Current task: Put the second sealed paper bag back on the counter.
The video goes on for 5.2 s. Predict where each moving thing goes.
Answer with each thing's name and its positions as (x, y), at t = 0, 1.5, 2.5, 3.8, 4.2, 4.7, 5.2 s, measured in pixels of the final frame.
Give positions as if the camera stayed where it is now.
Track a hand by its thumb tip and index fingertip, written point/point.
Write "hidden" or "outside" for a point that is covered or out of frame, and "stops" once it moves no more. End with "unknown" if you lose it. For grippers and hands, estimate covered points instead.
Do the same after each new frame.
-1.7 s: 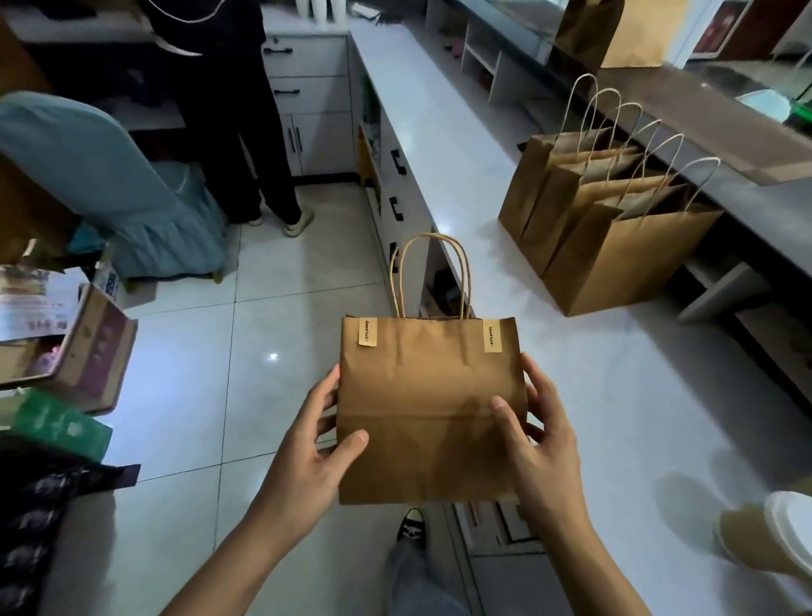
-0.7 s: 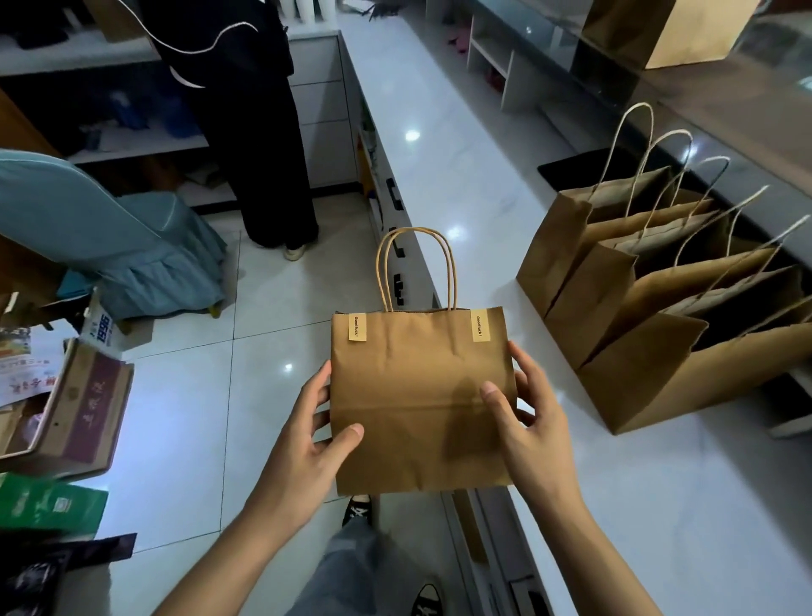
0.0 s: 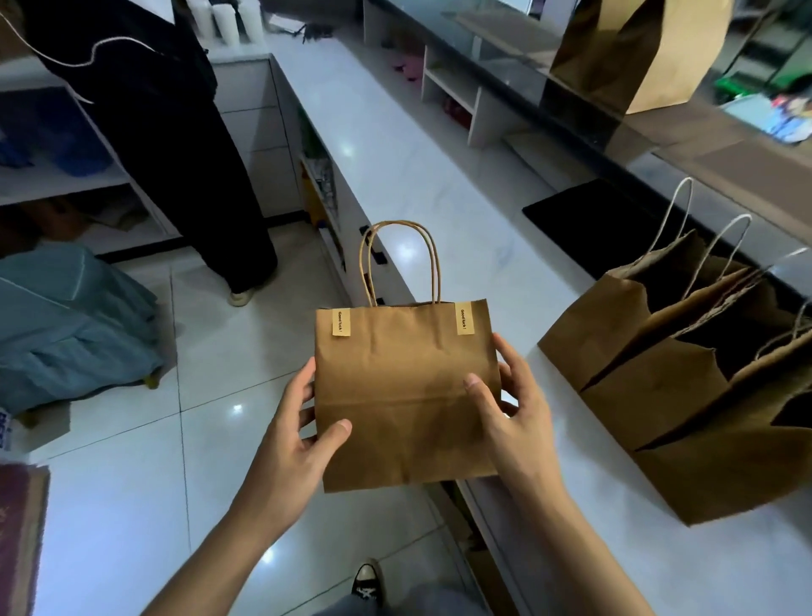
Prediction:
sealed brown paper bag: (406, 395) (470, 220) (592, 108) (667, 103) (682, 100) (701, 87) (707, 83)
left hand: (346, 412)/(318, 355) (426, 216)/(426, 163) (556, 86)/(563, 10) (656, 102)/(680, 36) (683, 103)/(704, 44) (700, 94)/(718, 44) (702, 91)/(719, 46)
right hand: (471, 369)/(495, 330) (529, 184)/(551, 167) (673, 57)/(695, 51) (761, 71)/(766, 55) (760, 65)/(770, 53) (748, 79)/(754, 71) (747, 84)/(753, 77)

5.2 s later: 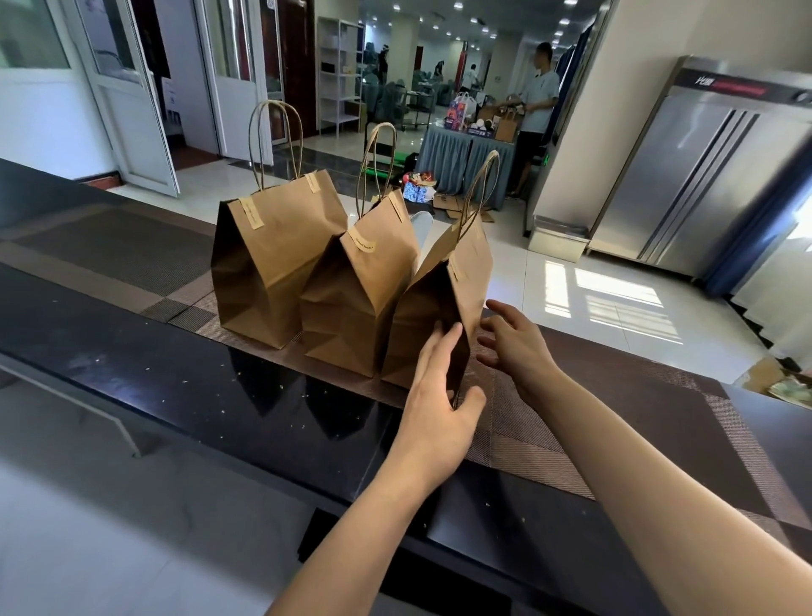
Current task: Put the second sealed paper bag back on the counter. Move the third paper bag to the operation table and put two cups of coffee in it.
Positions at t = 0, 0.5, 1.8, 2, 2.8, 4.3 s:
left hand: (478, 388)/(461, 321) (505, 433)/(504, 361) outside outside outside outside
right hand: (490, 320)/(485, 303) (543, 336)/(539, 314) outside outside outside unknown

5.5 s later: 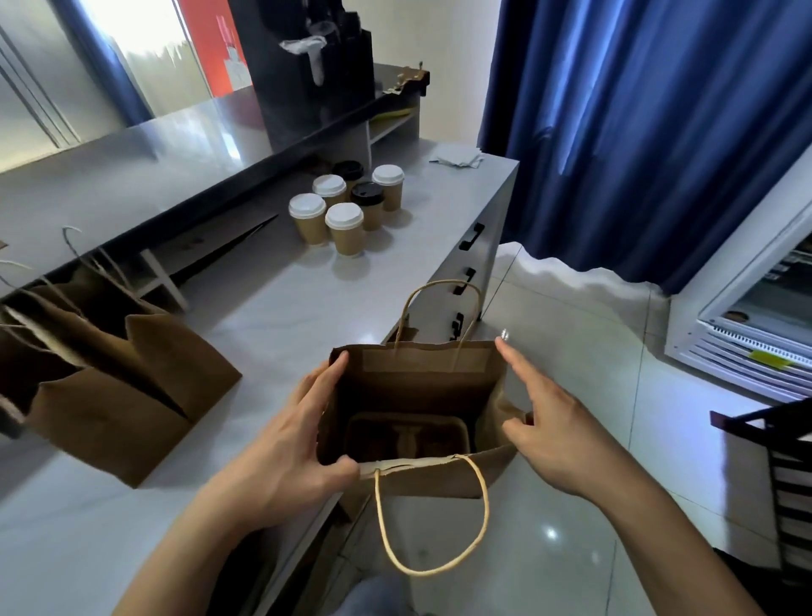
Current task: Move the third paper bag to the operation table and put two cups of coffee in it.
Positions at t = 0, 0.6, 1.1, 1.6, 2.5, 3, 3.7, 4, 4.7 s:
open brown paper bag with cup tray: (416, 419) (466, 295) (477, 237) (502, 206) (457, 179) (430, 176) (422, 176) stops
left hand: (353, 460)/(348, 345) (421, 313)/(415, 239) (444, 244)/(433, 190) (485, 220)/(455, 174) (450, 192)/(413, 161) (429, 192)/(385, 169) (421, 199)/(379, 170) stops
right hand: (504, 417)/(501, 330) (531, 303)/(528, 238) (529, 243)/(528, 189) (537, 204)/(526, 158) (477, 169)/(458, 136) (444, 161)/(420, 136) (415, 138)/(401, 129) (398, 171)/(382, 156) (395, 184)/(377, 165)

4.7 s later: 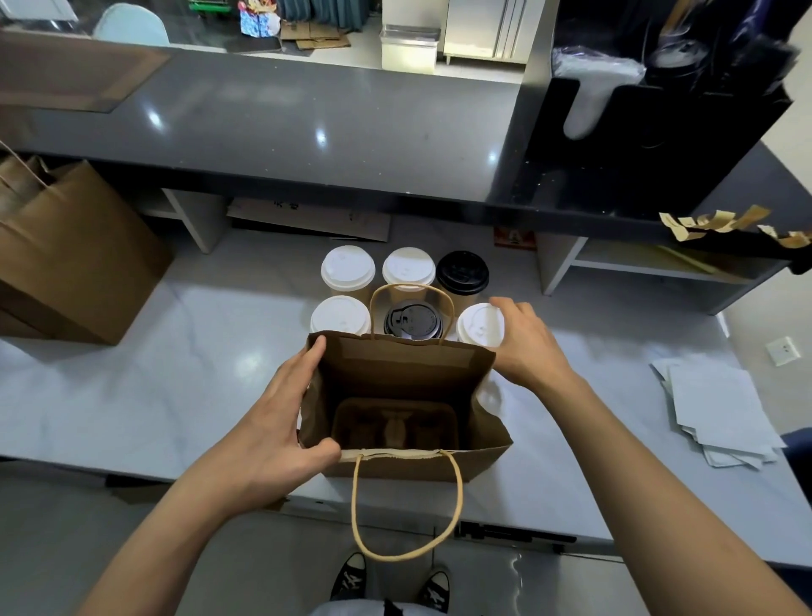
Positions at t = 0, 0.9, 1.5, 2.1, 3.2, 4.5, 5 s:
open brown paper bag with cup tray: (401, 408) (404, 406) (398, 415) (406, 411) (404, 414) (420, 404) (419, 401)
paper coffee cup with white lid: (481, 329) (547, 309) (404, 393) (365, 409) (362, 418) (368, 423) (368, 423)
left hand: (333, 440)/(329, 337) (356, 435)/(329, 327) (354, 441)/(329, 329) (356, 447)/(329, 332) (359, 452)/(328, 333) (370, 452)/(334, 336) (374, 453)/(336, 338)
right hand: (466, 351)/(492, 303) (567, 338)/(589, 239) (393, 438)/(388, 342) (361, 436)/(350, 373) (362, 428)/(343, 369) (472, 293)/(471, 284) (445, 297)/(473, 250)

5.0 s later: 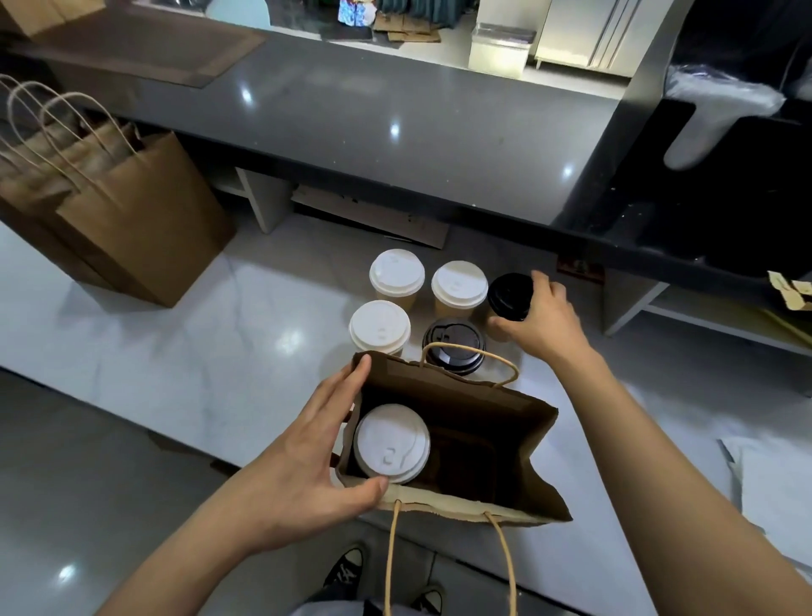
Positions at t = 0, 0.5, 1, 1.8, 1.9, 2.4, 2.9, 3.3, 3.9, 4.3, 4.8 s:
open brown paper bag with cup tray: (447, 442) (446, 441) (448, 449) (441, 458) (442, 459) (438, 461) stops
paper coffee cup with black lid: (510, 304) (524, 314) (573, 319) (616, 451) (616, 461) (432, 454) (483, 444) (475, 449) (471, 456) (458, 457) (463, 457)
right hand: (493, 321)/(534, 276) (510, 323)/(545, 298) (561, 339)/(623, 293) (652, 513)/(705, 388) (635, 528)/(708, 393) (441, 498)/(471, 387) (480, 483)/(500, 385) (476, 502)/(502, 407) (489, 490)/(494, 424) (469, 482)/(469, 410) (495, 452)/(481, 408)

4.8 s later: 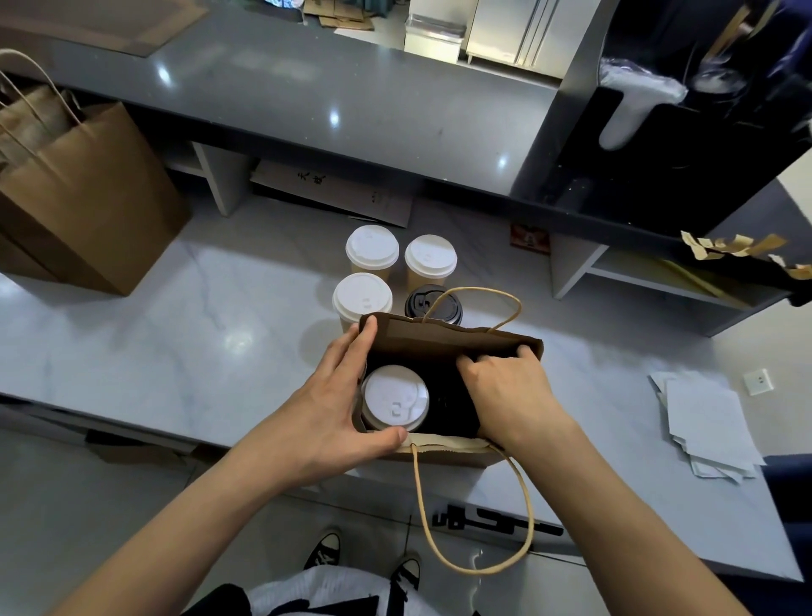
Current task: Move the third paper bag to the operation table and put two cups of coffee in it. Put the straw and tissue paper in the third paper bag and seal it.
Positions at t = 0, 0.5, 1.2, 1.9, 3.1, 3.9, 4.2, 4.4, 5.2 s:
open brown paper bag with cup tray: (444, 392) (449, 405) (507, 427) (674, 386) (658, 317) (662, 313) (678, 311) (678, 311) hidden
paper coffee cup with white lid: (393, 400) (393, 400) (452, 416) (634, 385) (621, 317) (631, 305) (642, 300) (642, 300) hidden
paper coffee cup with black lid: (457, 401) (469, 417) (520, 447) (691, 403) (674, 331) (684, 321) (702, 315) (702, 315) hidden
left hand: (405, 437)/(375, 314) (410, 437)/(388, 315) (466, 455)/(461, 327) (627, 417)/(594, 308) (603, 336)/(580, 251) (604, 310)/(588, 248) (636, 271)/(616, 217) (673, 234)/(658, 184) outside
right hand: (484, 394)/(466, 359) (484, 404)/(475, 369) (619, 453)/(619, 405) (735, 402)/(721, 362) (704, 324)/(695, 297) (710, 311)/(705, 284) (746, 285)/(749, 250) (790, 248)/(787, 212) outside

